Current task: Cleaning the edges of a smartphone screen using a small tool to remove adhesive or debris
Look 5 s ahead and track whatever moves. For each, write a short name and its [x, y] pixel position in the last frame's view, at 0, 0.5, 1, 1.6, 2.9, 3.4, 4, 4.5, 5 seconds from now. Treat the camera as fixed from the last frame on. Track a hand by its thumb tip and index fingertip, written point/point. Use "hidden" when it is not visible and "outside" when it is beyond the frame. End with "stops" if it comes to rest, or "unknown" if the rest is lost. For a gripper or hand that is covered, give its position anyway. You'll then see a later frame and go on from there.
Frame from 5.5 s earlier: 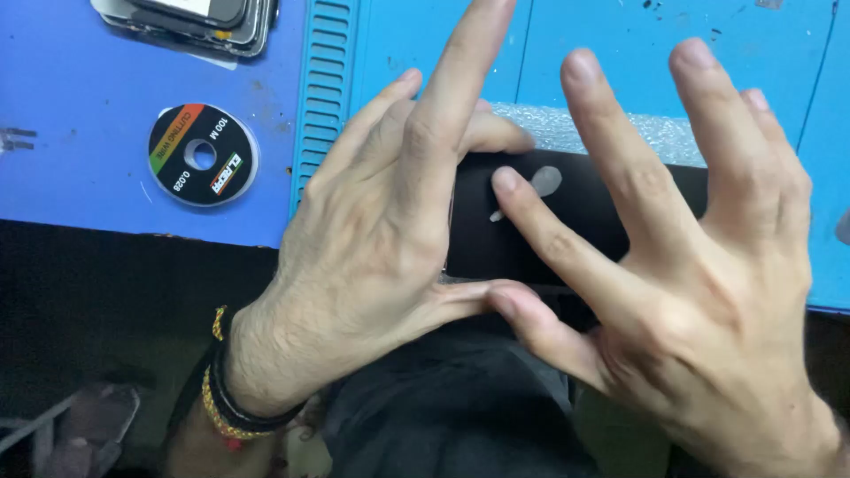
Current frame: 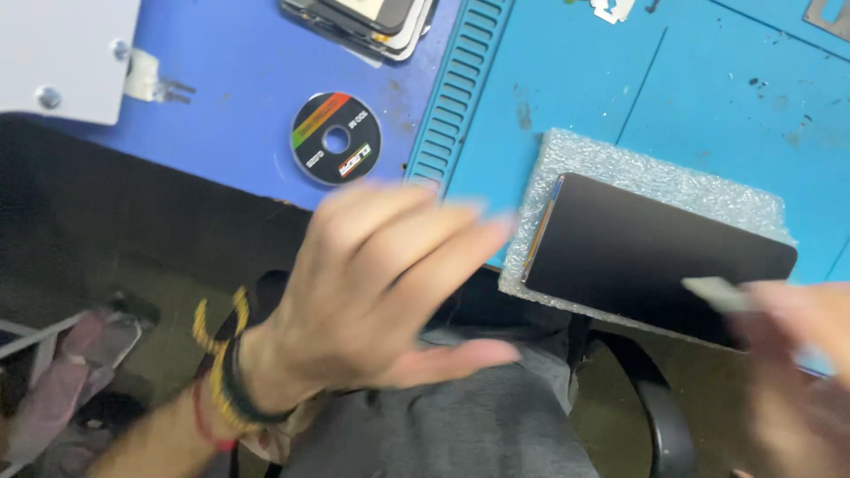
black smartphone screen: [657, 259] [644, 262] [637, 246] [639, 253] [634, 256] [636, 262] [647, 251] [651, 227] [650, 226]
small translucent adhesive wad: [717, 295] [577, 201] [604, 161] [556, 164] [592, 184] [588, 203] [689, 274] [672, 288] [652, 285]
left hand: [514, 366]/[498, 224] [573, 321]/[554, 140] [561, 227]/[544, 118] [576, 220]/[534, 128] [585, 246]/[540, 140] [586, 311]/[548, 137] [561, 299]/[571, 147] [572, 274]/[573, 150] [558, 276]/[583, 148]
right hand: [760, 309]/[739, 292] [650, 215]/[593, 197] [511, 290]/[588, 152] [524, 241]/[570, 142] [548, 244]/[570, 178] [588, 203]/[611, 184] [715, 284]/[709, 257] [708, 294]/[697, 274] [632, 339]/[620, 282]

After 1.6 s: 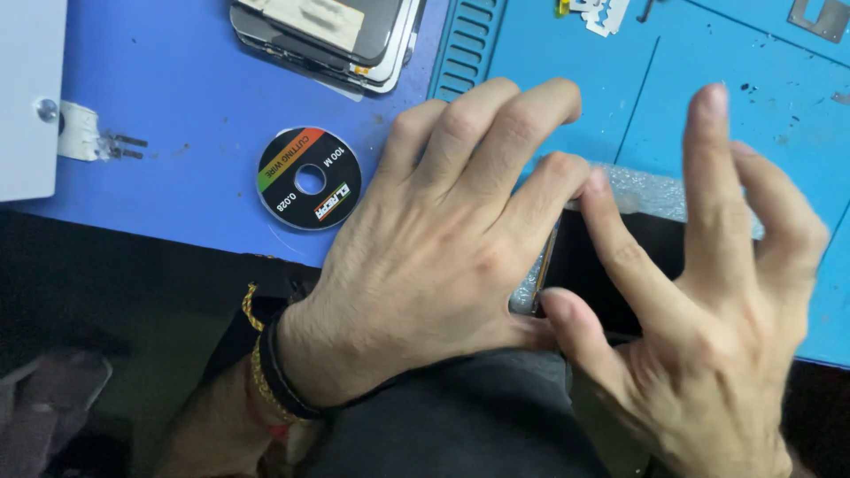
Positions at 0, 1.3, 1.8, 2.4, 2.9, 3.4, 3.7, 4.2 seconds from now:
black smartphone screen: [653, 272] [647, 274] [646, 276] [655, 263] [658, 241] [656, 239] stops
small translucent adhesive wad: [582, 207] [618, 224] [614, 241] [705, 291] [689, 306] [675, 309] [671, 319] [670, 303]
left hand: [617, 276]/[560, 175] [626, 301]/[564, 185] [618, 349]/[573, 183] [586, 332]/[598, 192] [600, 311]/[603, 197] [582, 311]/[609, 191] [574, 309]/[601, 197] [574, 305]/[606, 196]
right hand: [558, 294]/[590, 179] [577, 288]/[593, 218] [613, 241]/[637, 221] [732, 300]/[724, 273] [725, 310]/[716, 293] [658, 363]/[642, 308] [643, 430]/[644, 309] [646, 414]/[643, 294]

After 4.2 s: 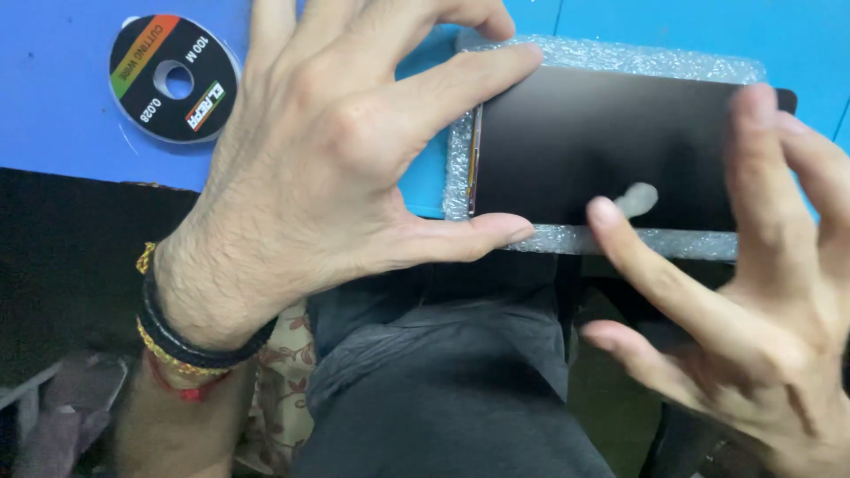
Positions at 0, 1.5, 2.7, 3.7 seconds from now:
black smartphone screen: [624, 149] [686, 150] [636, 233] [590, 216]
small translucent adhesive wad: [630, 203] outside [730, 289] [646, 218]
white foam wrap pad: [606, 146] [606, 146] [599, 212] [562, 226]
left hand: [520, 219]/[522, 59] [531, 256]/[537, 56] [610, 237]/[632, 226] [558, 231]/[591, 227]
right hand: [608, 335]/[601, 200] outside [730, 302]/[728, 275] [664, 215]/[656, 181]

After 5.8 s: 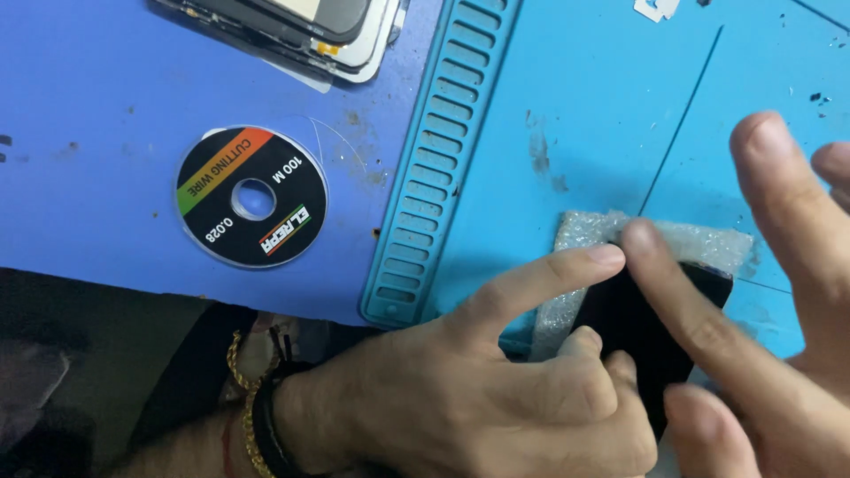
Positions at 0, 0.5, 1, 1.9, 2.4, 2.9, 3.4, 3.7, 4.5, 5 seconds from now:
black smartphone screen: [637, 365] [653, 369] [670, 384] [561, 393] [588, 364] [695, 322] [799, 315] [761, 304] [688, 280] [674, 276]
small translucent adhesive wad: hidden hidden [762, 261] [676, 406] [768, 399] [849, 392] outside [825, 354] [782, 330] [828, 316]
white foam wrap pad: [637, 345] [637, 345] [637, 345] [518, 348] [521, 313] [609, 284] [640, 275] [610, 269] stops
left hand: [630, 387]/[614, 388] [630, 400]/[613, 416] [651, 454]/[658, 443] outside/[472, 401] [551, 464]/[638, 339] [605, 324]/[736, 297] [703, 436]/outside [825, 401]/[824, 235] [763, 386]/[749, 240] [767, 368]/[765, 222]

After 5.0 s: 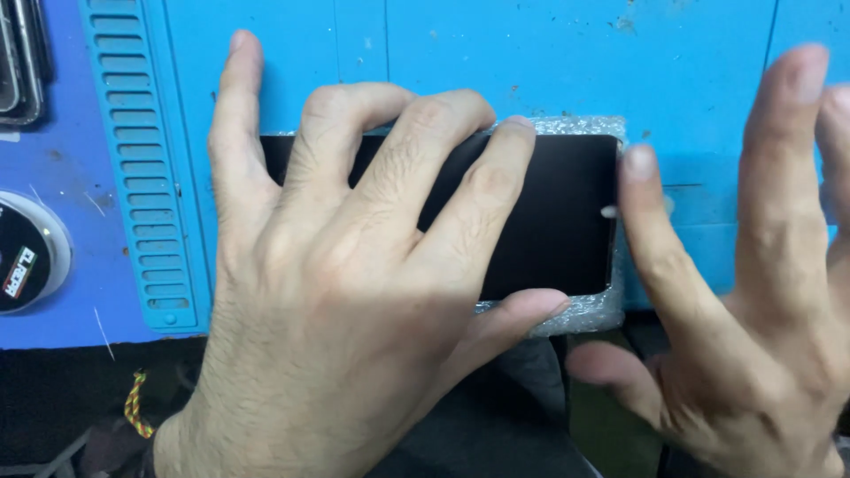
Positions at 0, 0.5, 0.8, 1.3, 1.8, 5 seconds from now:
black smartphone screen: [438, 216] [440, 216] [452, 212] [451, 216] [453, 219] [450, 203]
small translucent adhesive wad: [618, 211] [620, 241] [631, 238] [625, 243] [645, 251] [674, 249]
left hand: [580, 290]/[506, 127] [573, 310]/[503, 143] [578, 305]/[513, 137] [567, 320]/[506, 157] [566, 311]/[510, 146] [464, 291]/[400, 124]
right hand: [580, 380]/[629, 154] [615, 443]/[624, 225] [612, 413]/[638, 211] [626, 415]/[631, 230] [660, 257]/[672, 240] [584, 111]/[570, 45]

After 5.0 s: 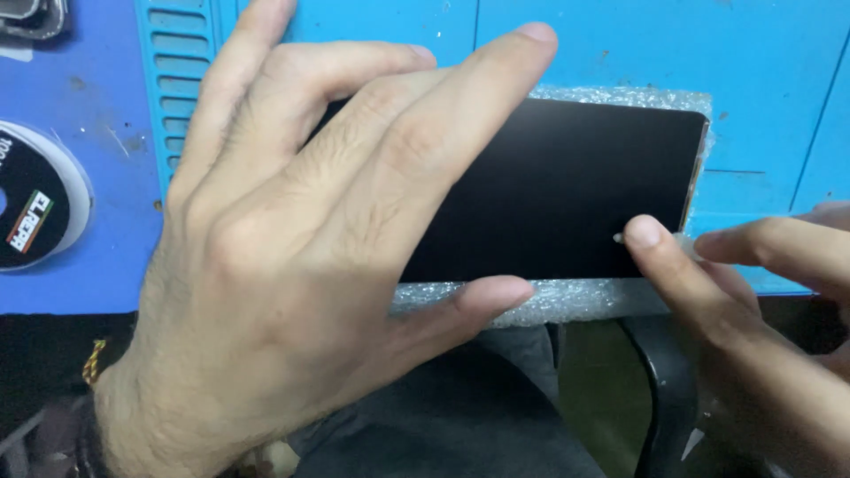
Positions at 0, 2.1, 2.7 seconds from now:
black smartphone screen: [502, 190] [500, 204] [492, 204]
small translucent adhesive wad: [677, 244] [706, 224] [615, 277]
left hand: [504, 283]/[462, 102] [499, 317]/[458, 126] [488, 305]/[439, 106]
right hand: [598, 102]/[591, 32] [689, 324]/[740, 209] [698, 261]/[684, 226]

